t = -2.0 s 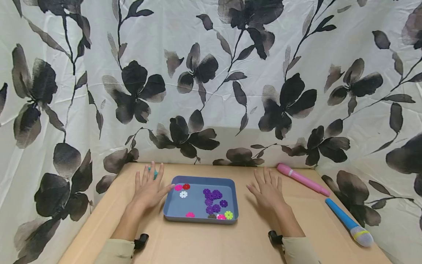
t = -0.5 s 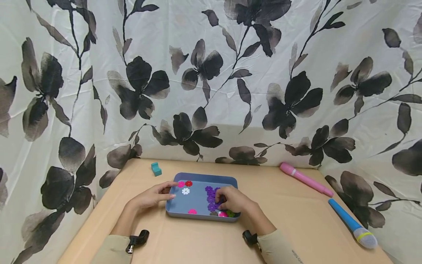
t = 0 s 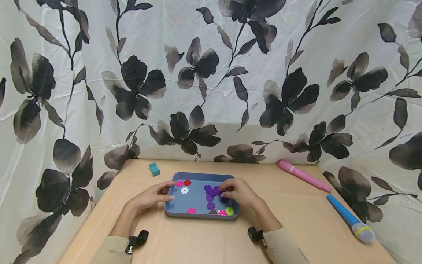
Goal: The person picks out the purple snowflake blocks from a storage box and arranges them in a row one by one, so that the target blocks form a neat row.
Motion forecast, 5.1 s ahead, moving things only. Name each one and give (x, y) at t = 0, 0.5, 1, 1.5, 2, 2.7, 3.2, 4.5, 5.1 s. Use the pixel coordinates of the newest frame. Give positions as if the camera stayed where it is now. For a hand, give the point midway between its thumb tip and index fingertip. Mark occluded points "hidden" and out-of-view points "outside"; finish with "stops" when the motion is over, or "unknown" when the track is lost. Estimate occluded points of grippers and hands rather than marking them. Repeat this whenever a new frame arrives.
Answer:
purple snowflake block: (222, 194) (237, 181) (246, 190) (245, 196) stops
purple snowflake block: (224, 199) (224, 199) (224, 199) (224, 199) (224, 199) (224, 199) (224, 199) (230, 186) (246, 183)
right hand: (219, 195) (236, 183) (246, 191) (245, 198) (244, 194) (225, 184) (222, 199) (229, 188) (246, 184)

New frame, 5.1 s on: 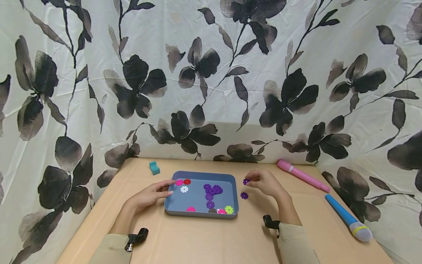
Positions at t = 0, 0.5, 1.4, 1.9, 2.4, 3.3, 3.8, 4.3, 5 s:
purple snowflake block: (246, 182) (253, 190) (250, 195) stops
right hand: (246, 183) (253, 191) (250, 198) (244, 187) (221, 184) (209, 194) (209, 197) (211, 195) (220, 186)

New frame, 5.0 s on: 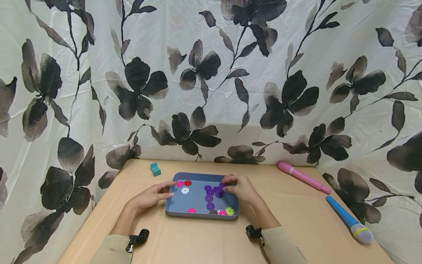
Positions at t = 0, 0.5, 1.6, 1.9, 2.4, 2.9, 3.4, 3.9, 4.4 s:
purple snowflake block: (222, 187) (243, 180) (258, 193) (259, 196) stops
right hand: (221, 187) (243, 182) (259, 194) (259, 198) (259, 200) (259, 200) (259, 201) (259, 197) (249, 179)

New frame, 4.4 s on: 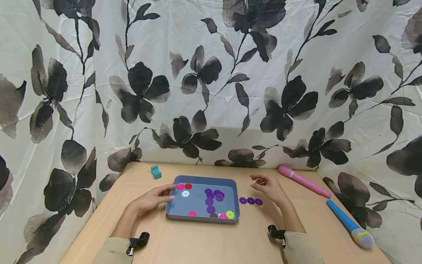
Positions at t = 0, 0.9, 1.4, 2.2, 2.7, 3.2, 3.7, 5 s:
purple snowflake block: (220, 197) (220, 197) (220, 197) (219, 196) (219, 196) (219, 197) (230, 190) (264, 191)
right hand: (250, 182) (219, 186) (216, 193) (217, 199) (217, 201) (217, 199) (229, 192) (264, 192)

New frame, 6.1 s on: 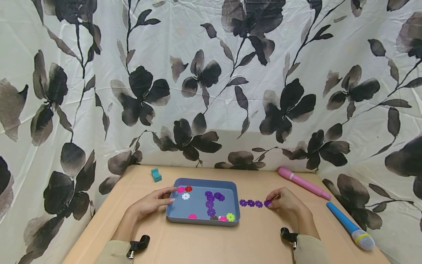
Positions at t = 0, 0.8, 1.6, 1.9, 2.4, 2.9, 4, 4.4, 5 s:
right hand: (267, 206) (267, 206) (267, 205) (266, 194) (252, 185) (236, 186) (214, 194) (214, 197) (216, 198)

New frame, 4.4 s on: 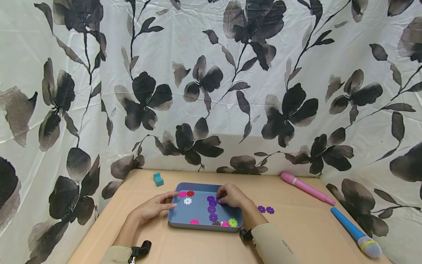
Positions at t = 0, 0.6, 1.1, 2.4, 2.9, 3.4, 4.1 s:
purple snowflake block: (219, 200) (220, 201) (222, 199) (246, 192) (253, 194) (264, 198) (279, 204)
right hand: (217, 201) (218, 202) (219, 199) (246, 193) (254, 194) (265, 198) (279, 205)

